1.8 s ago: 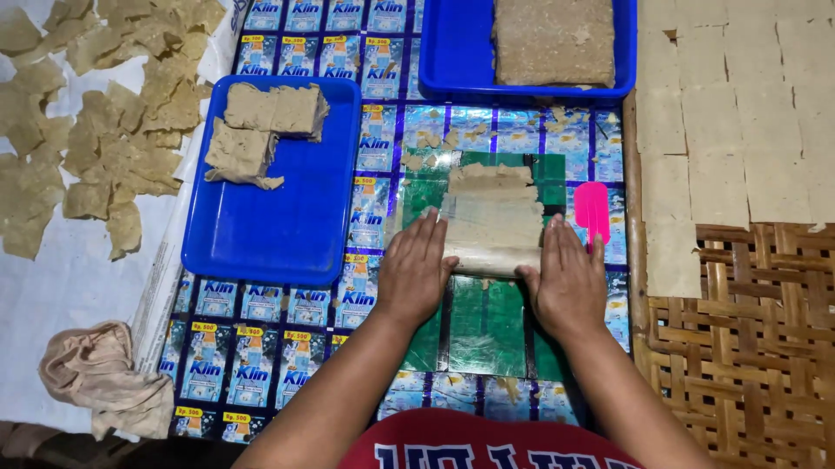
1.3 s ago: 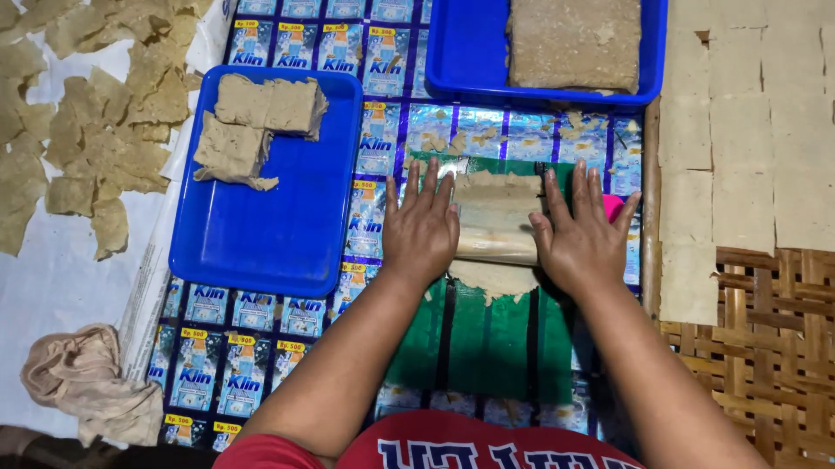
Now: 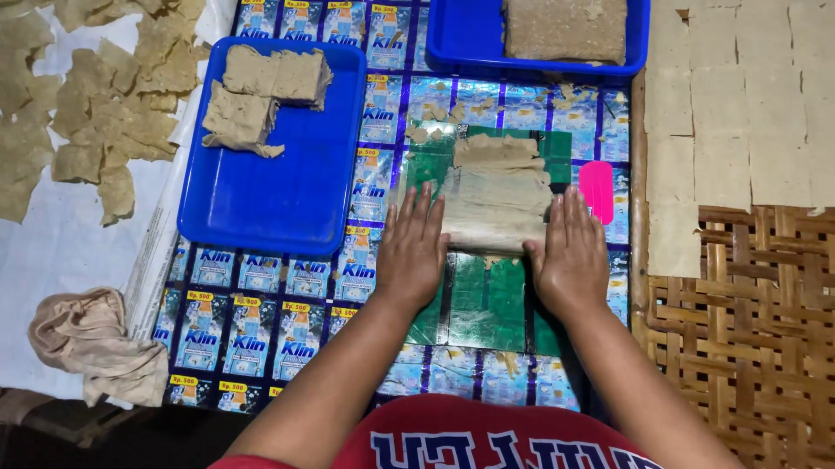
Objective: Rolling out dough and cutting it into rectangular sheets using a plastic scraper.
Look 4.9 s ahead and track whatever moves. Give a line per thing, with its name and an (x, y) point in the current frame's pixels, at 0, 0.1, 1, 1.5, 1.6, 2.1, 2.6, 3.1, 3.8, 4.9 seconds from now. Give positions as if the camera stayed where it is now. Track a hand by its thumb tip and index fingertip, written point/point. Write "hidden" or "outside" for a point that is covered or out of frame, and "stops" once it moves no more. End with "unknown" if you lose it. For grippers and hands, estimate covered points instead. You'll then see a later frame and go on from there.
pale cylindrical rolling pin: (496, 238) (495, 247) (506, 164) (503, 196) (503, 207) (509, 265) (492, 258) (405, 174) stops
pink plastic scraper: (598, 198) (598, 198) (598, 198) (598, 198) (598, 198) (598, 198) (592, 213) (592, 207) (586, 245) (508, 243)
left hand: (445, 234)/(439, 195) (443, 256)/(440, 217) (460, 110)/(441, 67) (463, 180)/(453, 140) (462, 207)/(455, 168) (469, 288)/(458, 242) (448, 297)/(426, 263) (414, 248)/(378, 210) (418, 254)/(384, 213) (417, 256)/(383, 215)
right hand: (529, 240)/(562, 196) (531, 263)/(566, 220) (538, 109)/(558, 74) (532, 184)/(550, 143) (534, 210)/(559, 164) (614, 240)/(610, 227) (594, 224)/(622, 220) (609, 246)/(608, 229) (594, 266)/(594, 261) (495, 264)/(506, 263)

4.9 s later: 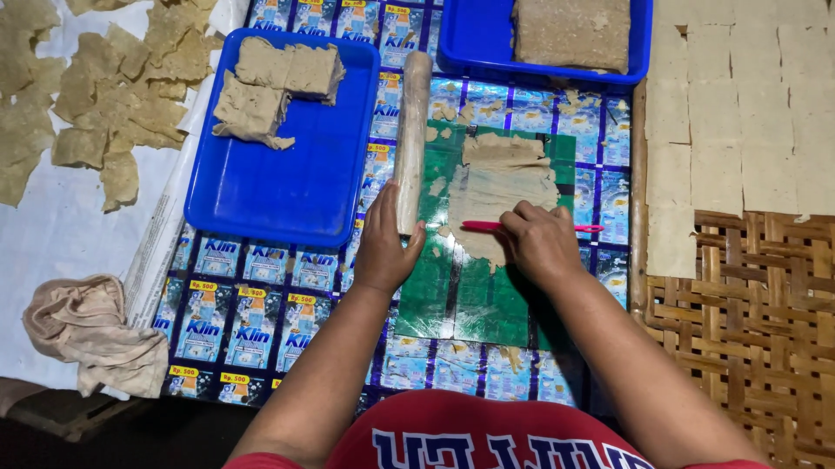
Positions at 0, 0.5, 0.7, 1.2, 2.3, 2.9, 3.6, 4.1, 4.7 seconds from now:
pink plastic scraper: (501, 227) (565, 203) (594, 207) (574, 191) (540, 173) (542, 249) (547, 207) (497, 228) (482, 227)
right hand: (497, 233)/(507, 232) (571, 213)/(576, 210) (610, 212)/(613, 209) (586, 195)/(588, 194) (536, 185)/(546, 185) (536, 263)/(550, 266) (536, 220)/(551, 222) (480, 243)/(496, 243) (459, 239)/(475, 240)

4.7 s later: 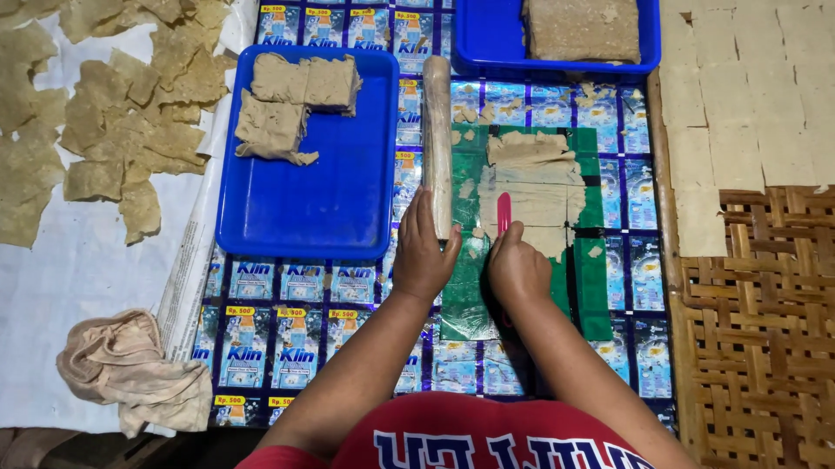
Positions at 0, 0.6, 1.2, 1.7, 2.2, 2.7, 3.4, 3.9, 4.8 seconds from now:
pink plastic scraper: (504, 224) (510, 253) (568, 268) (499, 260) (595, 229) (599, 207) (611, 254) (614, 198) (634, 227)
thin rectangular dough sheet: hidden hidden hidden (535, 203) (535, 203) (535, 203) (535, 203) (542, 183) (588, 254)
ragged dough scrap: hidden hidden (526, 242) (469, 244) (485, 249) stops
left hand: (457, 228)/(424, 189) (457, 229)/(425, 189) (457, 231)/(428, 191) (452, 226)/(430, 192) (446, 221)/(430, 190) (445, 221)/(429, 189) (546, 251)/(514, 195) (550, 204)/(550, 177) (566, 229)/(579, 223)
right hand: (500, 237)/(515, 236) (509, 263)/(522, 266) (560, 269)/(560, 284) (512, 289)/(500, 248) (581, 247)/(592, 246) (585, 223)/(598, 221) (624, 278)/(595, 253) (611, 218)/(592, 203) (628, 249)/(601, 239)

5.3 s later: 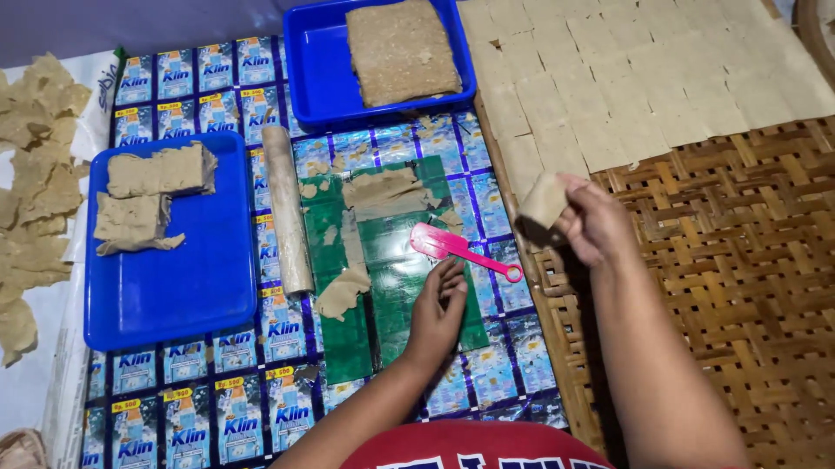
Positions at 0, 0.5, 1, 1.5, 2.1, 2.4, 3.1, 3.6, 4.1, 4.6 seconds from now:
pink plastic scraper: (449, 246) (449, 246) (449, 246) (449, 246) (363, 325) (371, 265) (440, 205) (418, 169) (415, 187) (415, 207)
flattened piece of beige dough: (384, 191) (384, 191) (384, 191) (384, 191) (384, 191) (384, 191) (385, 196) (403, 189) (386, 190) (396, 196)
thin rectangular dough sheet: (543, 205) (581, 196) (584, 200) (592, 208) stops
ragged dough scrap: (342, 293) (342, 293) (342, 293) (342, 293) (342, 293) (345, 251) hidden hidden hidden hidden
left hand: (462, 287)/(453, 259) (466, 311)/(462, 281) (465, 311)/(460, 280) (465, 300)/(461, 269) (327, 322)/(306, 286) (333, 319)/(311, 282) (360, 266)/(365, 237) (376, 187)/(378, 169) (381, 216)/(371, 181) (398, 228)/(380, 191)
right hand: (569, 192)/(552, 186) (602, 209)/(607, 191) (604, 217)/(610, 199) (508, 246)/(503, 226) (408, 335)/(385, 317) (408, 285)/(387, 264) (465, 221)/(467, 217) (450, 171)/(442, 168) (448, 217)/(429, 195) (443, 242)/(420, 211)

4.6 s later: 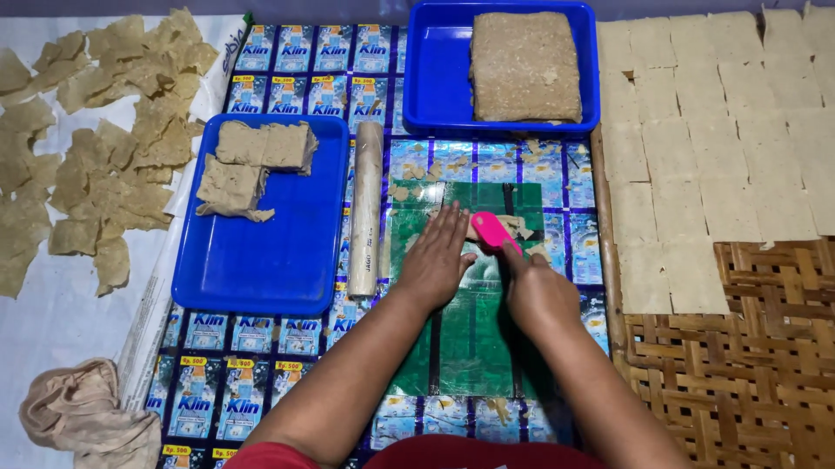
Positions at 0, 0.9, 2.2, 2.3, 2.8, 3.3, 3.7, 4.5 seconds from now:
pale cylindrical rolling pin: (365, 208) (384, 203) (468, 229) (467, 229) (476, 215) (474, 237) (476, 266) (469, 240)
pink plastic scraper: (498, 236) (454, 322) (459, 316) stops
flattened piece of beige dough: (485, 227) (464, 229) stops
left hand: (474, 254)/(464, 211) (376, 265)/(348, 223) (434, 209)/(425, 172) (434, 208)/(428, 171) (433, 181)/(425, 137) (441, 221)/(432, 187) (440, 268)/(433, 232) (442, 225)/(433, 194)
right hand: (520, 280)/(502, 241) (482, 336)/(474, 308) (497, 205)/(506, 170) (496, 204)/(502, 168) (499, 174)/(513, 134) (497, 216)/(515, 178) (496, 265)/(530, 221) (491, 228)/(510, 182)

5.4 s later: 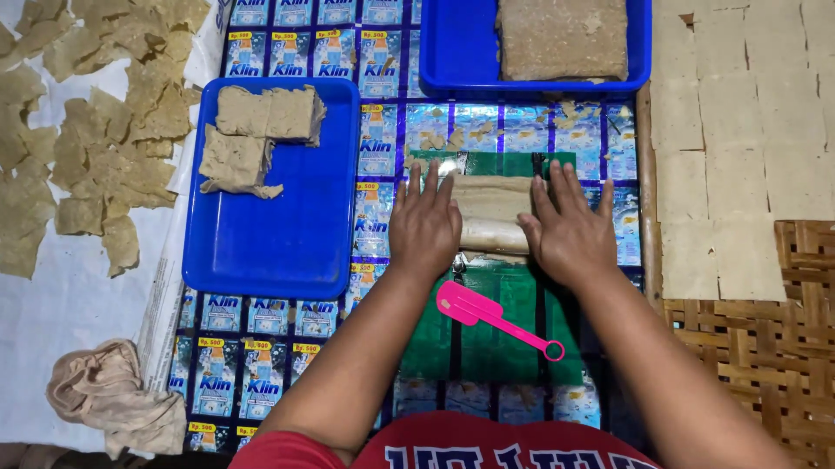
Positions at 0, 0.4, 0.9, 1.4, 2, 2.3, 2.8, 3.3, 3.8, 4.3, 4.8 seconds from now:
pale cylindrical rolling pin: (494, 236) (495, 233) (501, 270) (502, 251) (503, 224) (500, 244) (500, 294) (498, 263) (498, 213) (495, 243) (497, 283)
left hand: (452, 204)/(450, 174) (446, 202)/(438, 162) (452, 263)/(438, 223) (448, 225)/(435, 190) (445, 179)/(432, 134) (445, 217)/(435, 181) (442, 300)/(433, 263) (449, 246)/(435, 209) (441, 160)/(428, 117) (443, 219)/(433, 181) (442, 302)/(435, 262)
right hand: (523, 215)/(538, 176) (520, 205)/(537, 165) (520, 270)/(550, 222) (553, 239)/(564, 202) (539, 183)/(557, 138) (543, 224)/(562, 189) (540, 310)/(570, 266) (539, 254)/(576, 214) (549, 165)/(562, 114) (538, 221)/(552, 180) (537, 301)/(562, 257)

